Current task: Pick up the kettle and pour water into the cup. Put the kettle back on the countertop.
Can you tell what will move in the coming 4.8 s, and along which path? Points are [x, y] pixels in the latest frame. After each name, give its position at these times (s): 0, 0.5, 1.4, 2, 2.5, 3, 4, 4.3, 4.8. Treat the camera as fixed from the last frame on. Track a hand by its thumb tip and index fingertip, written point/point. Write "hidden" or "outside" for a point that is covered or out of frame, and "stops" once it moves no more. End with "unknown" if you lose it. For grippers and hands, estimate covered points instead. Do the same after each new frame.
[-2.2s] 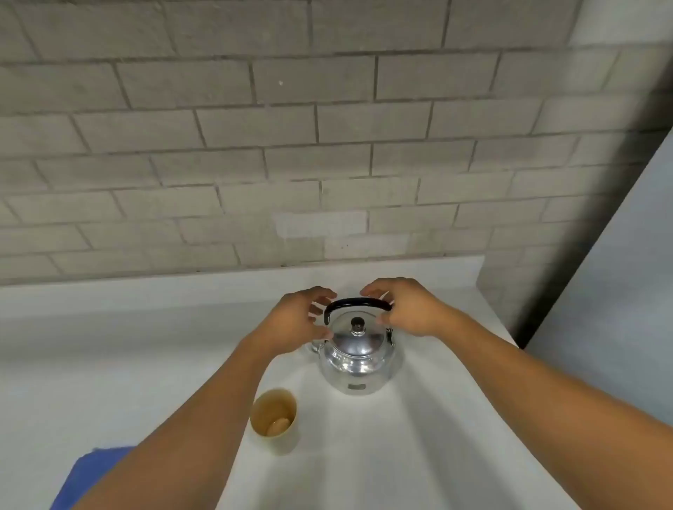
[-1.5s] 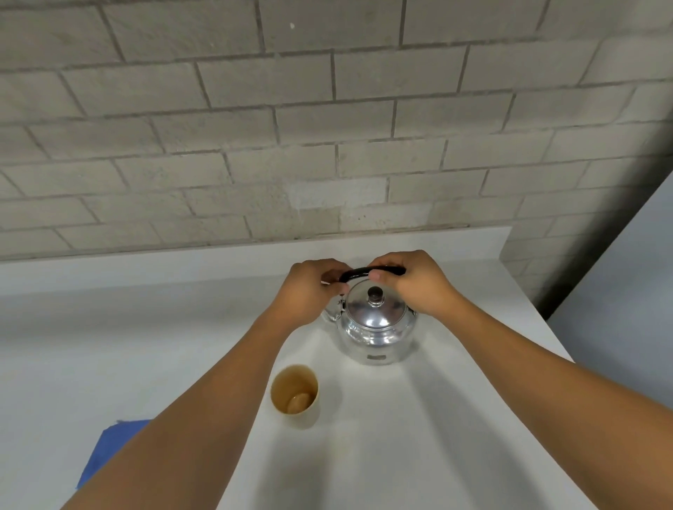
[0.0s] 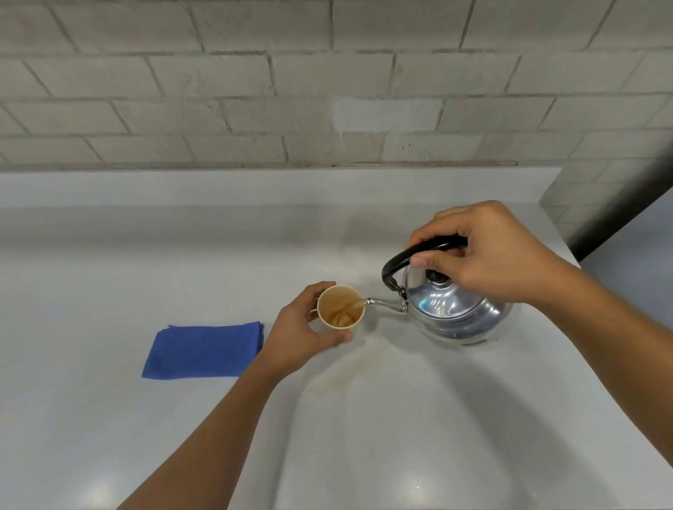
silver kettle with black handle: [454, 299] [461, 294] [466, 288] [469, 288] [470, 288] [465, 296] [434, 268] [422, 257] [413, 257]
left hand: [353, 336]/[336, 286] [352, 336]/[334, 288] [353, 337]/[334, 287] [353, 337]/[335, 287] [353, 337]/[335, 287] [353, 339]/[335, 288] [406, 237]/[404, 203] [396, 220]/[402, 200] [392, 224]/[398, 206]
right hand: [414, 261]/[408, 254] [415, 258]/[407, 254] [403, 252]/[397, 249] [398, 257]/[396, 252] [398, 255]/[396, 252] [424, 251]/[419, 245] [448, 211]/[438, 203] [441, 204]/[430, 195] [435, 208]/[424, 204]

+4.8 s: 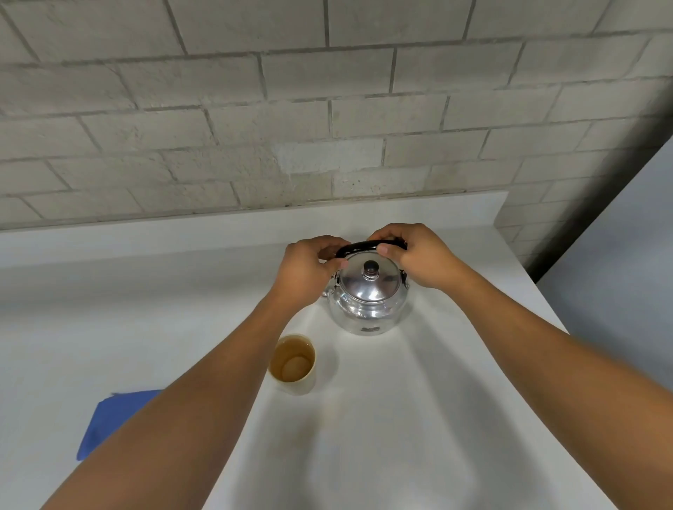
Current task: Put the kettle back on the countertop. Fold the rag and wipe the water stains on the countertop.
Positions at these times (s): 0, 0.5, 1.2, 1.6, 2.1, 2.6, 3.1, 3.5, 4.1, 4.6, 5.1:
blue folded rag: [118, 421] [118, 421] [118, 421] [118, 421] [115, 437] [86, 453] [225, 506] outside [360, 501] [377, 411] [387, 448]
left hand: [342, 264]/[346, 246] [338, 268]/[343, 246] [168, 370]/[182, 351] [114, 406]/[138, 389] [112, 417]/[121, 407] [93, 431]/[98, 425] [208, 478]/[214, 472] outside/[325, 499] [208, 500]/[209, 450] outside/[199, 442] outside/[201, 441]
right hand: [380, 247]/[369, 244] [375, 250]/[366, 239] [201, 336]/[195, 315] [190, 389]/[195, 370] [191, 403]/[204, 389] [175, 421]/[179, 413] [308, 444]/[306, 442] [413, 442]/[392, 434] [356, 484]/[398, 456] [363, 402]/[384, 368] [397, 449]/[386, 410]

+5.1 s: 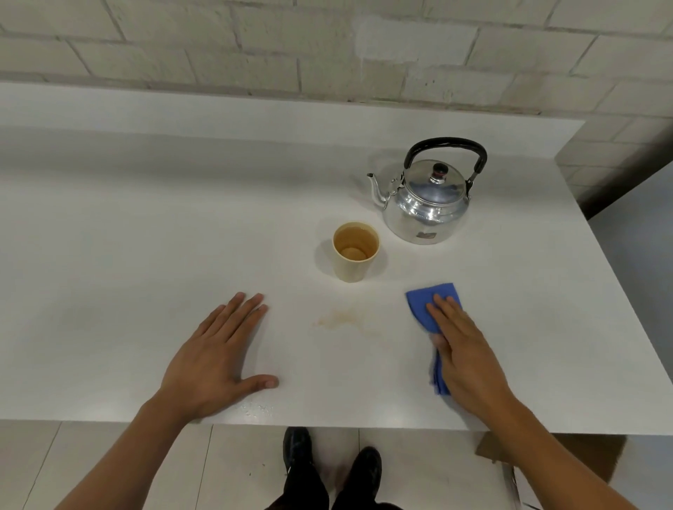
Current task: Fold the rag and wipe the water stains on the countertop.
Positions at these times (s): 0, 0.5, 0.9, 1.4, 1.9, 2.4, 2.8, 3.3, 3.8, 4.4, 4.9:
blue folded rag: [437, 328] [358, 369] [358, 334] [356, 362] [285, 354] [411, 332] [404, 335] [413, 340] [414, 356] [275, 332] [213, 292]
left hand: [277, 375]/[262, 303] [278, 376]/[261, 303] [277, 376]/[261, 303] [277, 378]/[260, 303] [278, 381]/[257, 302] [279, 381]/[258, 302] [303, 341]/[296, 312] [392, 311]/[405, 268] [381, 315]/[378, 309] [217, 316]/[229, 308] [167, 274]/[165, 266]
right hand: [438, 336]/[432, 304] [362, 383]/[345, 352] [352, 345]/[351, 310] [363, 375]/[346, 346] [293, 368]/[275, 338] [414, 338]/[405, 307] [429, 320]/[426, 298] [433, 358]/[445, 340] [440, 368]/[449, 371] [322, 331]/[325, 316] [261, 289]/[267, 277]

